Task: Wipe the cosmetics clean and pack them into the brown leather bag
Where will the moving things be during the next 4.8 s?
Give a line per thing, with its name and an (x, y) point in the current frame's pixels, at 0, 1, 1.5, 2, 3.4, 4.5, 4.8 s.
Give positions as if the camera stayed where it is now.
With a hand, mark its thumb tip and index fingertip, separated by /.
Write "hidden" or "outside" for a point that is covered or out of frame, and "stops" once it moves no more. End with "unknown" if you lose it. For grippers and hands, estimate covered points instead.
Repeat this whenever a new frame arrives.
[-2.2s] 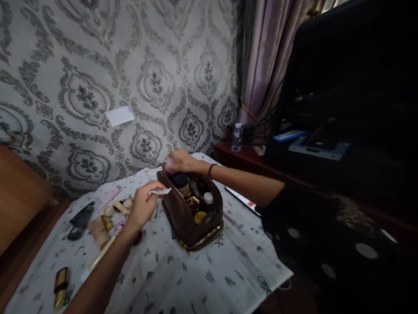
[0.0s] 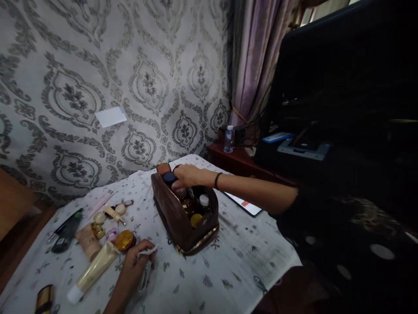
white wipe: (146, 262) (147, 263) (147, 263) (147, 263) (146, 263) (110, 258) (119, 241)
left hand: (152, 253)/(153, 258) (153, 253)/(154, 257) (152, 253)/(153, 257) (152, 253)/(153, 259) (152, 251)/(154, 256) (113, 263)/(115, 276) (114, 244)/(121, 244)
right hand: (172, 186)/(177, 180) (170, 179)/(176, 175) (179, 194)/(167, 181) (175, 179)/(165, 173) (194, 177)/(193, 181) (131, 254)/(130, 232) (127, 249)/(126, 241)

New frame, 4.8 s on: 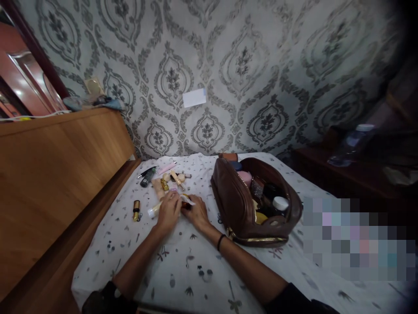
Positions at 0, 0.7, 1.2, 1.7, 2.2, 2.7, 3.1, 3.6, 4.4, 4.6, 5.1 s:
white wipe: (184, 198) (189, 206) (181, 209) (183, 213) (185, 209) (180, 212) (179, 212) (176, 215) (177, 216) (178, 217) (175, 219)
red jar with gold lid: (186, 205) (189, 215) (189, 212) (191, 214) (193, 216) (190, 213) (190, 213) (186, 211) (184, 215) stops
left hand: (181, 198)/(184, 201) (184, 201)/(187, 210) (182, 207)/(181, 212) (182, 221)/(185, 203) (184, 217)/(190, 210) (180, 219)/(181, 209) (187, 216)/(186, 204) (188, 220)/(182, 201) (188, 222)/(188, 207) (184, 217)/(188, 205) (186, 223)/(186, 204)
right hand: (184, 207)/(184, 201) (185, 220)/(188, 211) (185, 221)/(185, 205) (185, 224)/(188, 206) (184, 225)/(194, 191) (182, 224)/(186, 208) (184, 223)/(186, 209) (184, 220)/(185, 202) (186, 219)/(186, 207) (187, 216)/(185, 209) (187, 216)/(184, 208)

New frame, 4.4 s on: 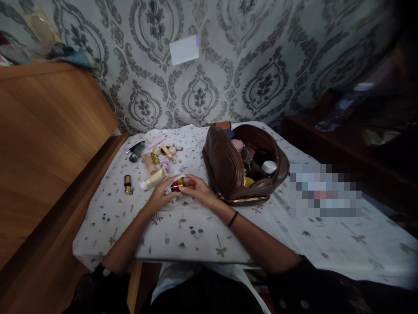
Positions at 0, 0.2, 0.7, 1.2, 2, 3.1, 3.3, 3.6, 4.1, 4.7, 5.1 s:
white wipe: (170, 187) (170, 187) (168, 189) (169, 197) (164, 185) (167, 187) (167, 187) (169, 187) (172, 192) (170, 188) (174, 190)
left hand: (180, 191)/(181, 177) (177, 187)/(180, 176) (179, 192)/(178, 175) (172, 185)/(176, 175) (161, 173)/(164, 183) (176, 189)/(172, 178) (174, 185)/(172, 181) (177, 186)/(176, 179) (185, 196)/(179, 180) (174, 189)/(178, 183) (175, 190)/(181, 185)
right hand: (178, 188)/(178, 177) (179, 185)/(178, 179) (180, 185)/(177, 179) (177, 193)/(176, 180) (175, 201)/(174, 186) (175, 198)/(176, 186) (173, 198)/(176, 190) (174, 194)/(174, 180) (182, 184)/(178, 184) (178, 194)/(176, 184) (181, 187)/(180, 181)

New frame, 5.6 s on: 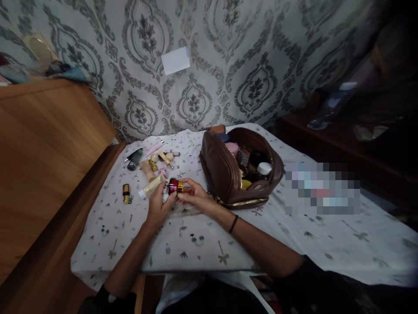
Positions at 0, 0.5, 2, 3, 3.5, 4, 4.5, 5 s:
white wipe: (165, 193) hidden (172, 206) (165, 196) (162, 190) (164, 197) stops
red jar with gold lid: (175, 187) (174, 187) (239, 158) stops
right hand: (178, 196)/(176, 184) (181, 198)/(172, 182) (240, 159)/(237, 149) (196, 208)/(208, 210) (167, 187)/(175, 199) (167, 191)/(174, 203) stops

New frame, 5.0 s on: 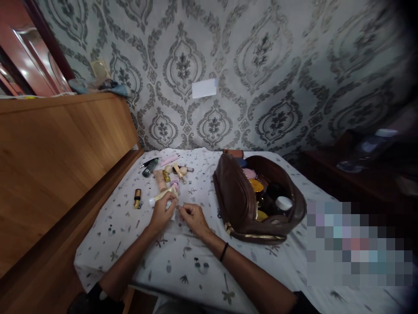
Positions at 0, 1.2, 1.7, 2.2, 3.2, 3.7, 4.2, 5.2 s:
white wipe: (172, 208) hidden (179, 198) (180, 200) (170, 212) (177, 208) (170, 207) hidden
slim gold cosmetic tube: (166, 176) (166, 172) (184, 197) (185, 204) (178, 210) (187, 202) (182, 201) (181, 207)
left hand: (176, 198)/(176, 202) (168, 178)/(164, 171) (187, 207)/(187, 190) (187, 195)/(188, 191) (179, 191)/(181, 199) (182, 191)/(183, 201) (176, 189)/(177, 199) (165, 176)/(165, 178)
right hand: (178, 206)/(183, 219) (180, 207)/(185, 218) (190, 195)/(187, 202) (184, 200)/(184, 202) (179, 215)/(176, 209) (182, 204)/(187, 203) (181, 202)/(184, 196) (184, 208)/(181, 208)

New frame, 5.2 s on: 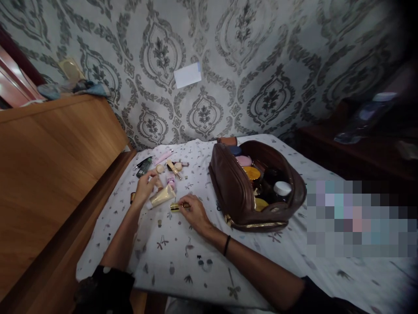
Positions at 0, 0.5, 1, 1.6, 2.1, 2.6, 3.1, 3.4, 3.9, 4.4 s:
white wipe: hidden hidden (157, 212) (169, 221) (159, 221) (150, 222) hidden hidden hidden hidden
cream squeeze tube with white cap: (161, 196) (164, 195) (174, 209) (197, 230) (195, 228) (186, 230) (187, 235) (182, 235) (184, 240) (190, 237)
left hand: (158, 177)/(158, 178) (164, 200)/(161, 192) (167, 214)/(166, 207) (175, 215)/(174, 206) (168, 212)/(169, 212) (155, 204)/(157, 206) (156, 217)/(156, 215) (153, 220)/(153, 217) (159, 221)/(159, 218) (176, 214)/(173, 200)
right hand: (181, 206)/(178, 207) (179, 205)/(177, 205) (184, 202)/(178, 200) (181, 220)/(178, 216) (180, 218)/(178, 217) (178, 221)/(176, 221) (176, 228)/(175, 223) (172, 235)/(177, 226) (172, 237)/(175, 229) (174, 236)/(169, 222)

